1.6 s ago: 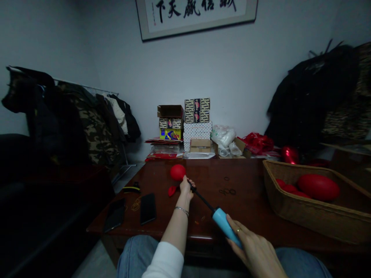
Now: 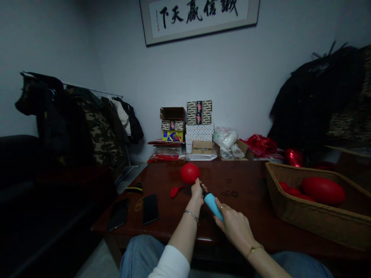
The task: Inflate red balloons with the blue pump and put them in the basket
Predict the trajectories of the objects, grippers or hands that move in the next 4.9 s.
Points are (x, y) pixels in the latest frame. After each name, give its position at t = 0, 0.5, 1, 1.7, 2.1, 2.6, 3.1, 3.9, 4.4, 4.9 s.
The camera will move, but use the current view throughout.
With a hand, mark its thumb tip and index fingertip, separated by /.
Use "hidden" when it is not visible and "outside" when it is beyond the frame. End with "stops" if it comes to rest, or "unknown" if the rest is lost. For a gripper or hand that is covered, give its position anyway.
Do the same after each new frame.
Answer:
red balloon: (190, 173) (177, 173) (184, 172) stops
blue hand pump: (213, 205) (223, 222) (216, 212) (226, 229) (221, 219) (213, 214) (225, 225) (216, 212) (222, 218) (212, 207)
left hand: (198, 177)/(201, 183) (189, 175)/(191, 180) (194, 177)/(197, 182) (190, 177)/(192, 182) (193, 177)/(196, 182) (192, 179)/(195, 184) (191, 175)/(195, 181) (191, 177)/(195, 184) (192, 177)/(196, 182) (194, 177)/(198, 183)
right hand: (220, 216)/(216, 199) (233, 238)/(226, 217) (225, 223)/(219, 206) (237, 245)/(230, 222) (230, 232)/(224, 213) (222, 226)/(217, 208) (236, 238)/(229, 218) (225, 225)/(219, 207) (231, 231)/(225, 212) (220, 219)/(216, 202)

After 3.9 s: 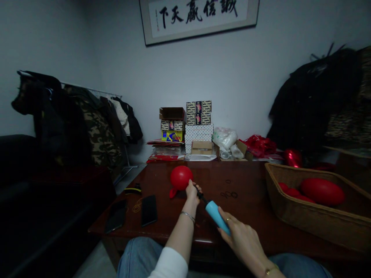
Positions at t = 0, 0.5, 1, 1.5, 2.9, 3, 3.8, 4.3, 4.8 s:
blue hand pump: (216, 214) (221, 219) (211, 208) (225, 227) (226, 225) (217, 214) (231, 234) (215, 212) (226, 229)
left hand: (191, 178)/(194, 184) (191, 178)/(196, 183) (194, 178)/(197, 184) (187, 174)/(191, 181) (194, 178)/(196, 183) (198, 180)/(200, 185) (191, 179)/(193, 182) (199, 183)/(201, 189) (193, 179)/(194, 185)
right hand: (225, 227)/(219, 209) (231, 233)/(224, 213) (219, 220)/(215, 203) (237, 243)/(230, 221) (236, 240)/(229, 219) (226, 226)/(221, 208) (244, 251)/(234, 228) (224, 225)/(219, 207) (238, 246)/(229, 223)

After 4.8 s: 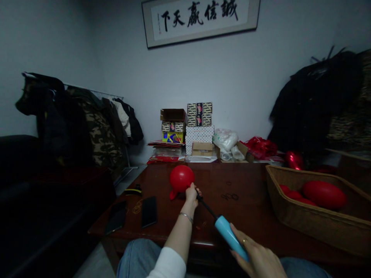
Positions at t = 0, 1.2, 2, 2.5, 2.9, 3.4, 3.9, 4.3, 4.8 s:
blue hand pump: (227, 232) (229, 234) (212, 215) (232, 239) (222, 227) (215, 220) (230, 236) (212, 209) (224, 228)
right hand: (239, 249)/(230, 225) (240, 251)/(232, 226) (222, 228)/(216, 209) (246, 260)/(235, 233) (233, 242)/(225, 221) (224, 233)/(218, 213) (242, 254)/(233, 229) (220, 220)/(216, 203) (235, 245)/(228, 222)

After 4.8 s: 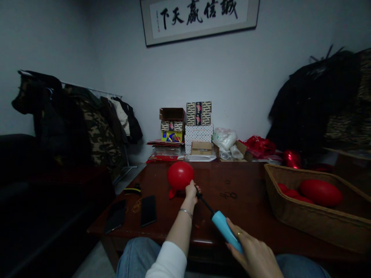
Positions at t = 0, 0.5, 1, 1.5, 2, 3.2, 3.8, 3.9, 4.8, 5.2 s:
blue hand pump: (223, 226) (215, 214) (212, 217) (227, 240) (211, 210) (212, 213) (232, 240) (231, 239) (227, 232) (230, 233)
left hand: (193, 179)/(195, 184) (194, 179)/(196, 183) (195, 181)/(197, 186) (192, 180)/(194, 184) (199, 181)/(201, 186) (198, 184)/(201, 190) (194, 182)/(196, 187) (195, 183)/(197, 188) (196, 184)/(199, 188) (198, 184)/(201, 189)
right hand: (234, 242)/(227, 220) (222, 225)/(218, 207) (221, 231)/(216, 211) (239, 256)/(230, 231) (218, 220)/(215, 203) (220, 224)/(215, 207) (246, 259)/(235, 234) (244, 255)/(234, 232) (238, 247)/(230, 224) (241, 249)/(233, 227)

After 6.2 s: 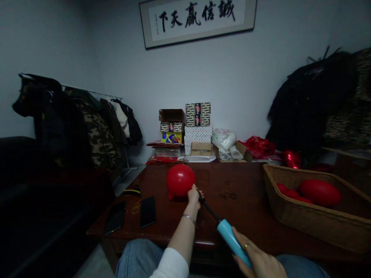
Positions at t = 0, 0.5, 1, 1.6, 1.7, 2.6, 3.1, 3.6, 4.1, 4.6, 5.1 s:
red balloon: (181, 180) (185, 183) (180, 184) (182, 174) (186, 175) (176, 174) (185, 173) (178, 178) (185, 177) (181, 181) (186, 178)
blue hand pump: (229, 236) (218, 221) (222, 226) (220, 218) (214, 209) (231, 232) (212, 207) (227, 229) (218, 217) (212, 213) (216, 218)
left hand: (194, 183)/(197, 189) (198, 186)/(201, 191) (194, 183)/(197, 189) (196, 179)/(199, 184) (198, 181)/(201, 185) (192, 175)/(194, 179) (198, 180)/(200, 184) (193, 178)/(195, 183) (199, 182)/(202, 187) stops
right hand: (242, 254)/(232, 229) (227, 232)/(220, 214) (233, 241)/(226, 220) (229, 230)/(223, 212) (222, 220)/(218, 203) (242, 248)/(234, 225) (219, 217)/(216, 201) (238, 244)/(230, 222) (226, 227)/(222, 210) (220, 224)/(217, 207) (225, 231)/(220, 212)

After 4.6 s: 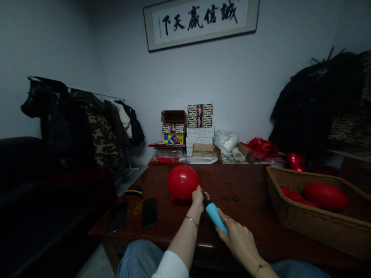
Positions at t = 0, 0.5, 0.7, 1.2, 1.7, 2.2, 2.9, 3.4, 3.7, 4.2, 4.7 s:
red balloon: (183, 182) (188, 179) (185, 182) (178, 182) (187, 182) (197, 183) (214, 196) (192, 193) (191, 192) (195, 192) (191, 198)
blue hand pump: (214, 215) (219, 220) (222, 225) (243, 216) (246, 209) (239, 214) (239, 214) (245, 220) (244, 213) (250, 216) (250, 216)
right hand: (223, 226)/(219, 209) (228, 234)/(222, 214) (232, 240)/(226, 219) (250, 225)/(249, 214) (248, 215)/(250, 207) (212, 205)/(208, 187) (209, 202)/(209, 185) (226, 210)/(226, 198) (245, 216)/(240, 205) (205, 203)/(208, 186) (193, 201)/(198, 179)

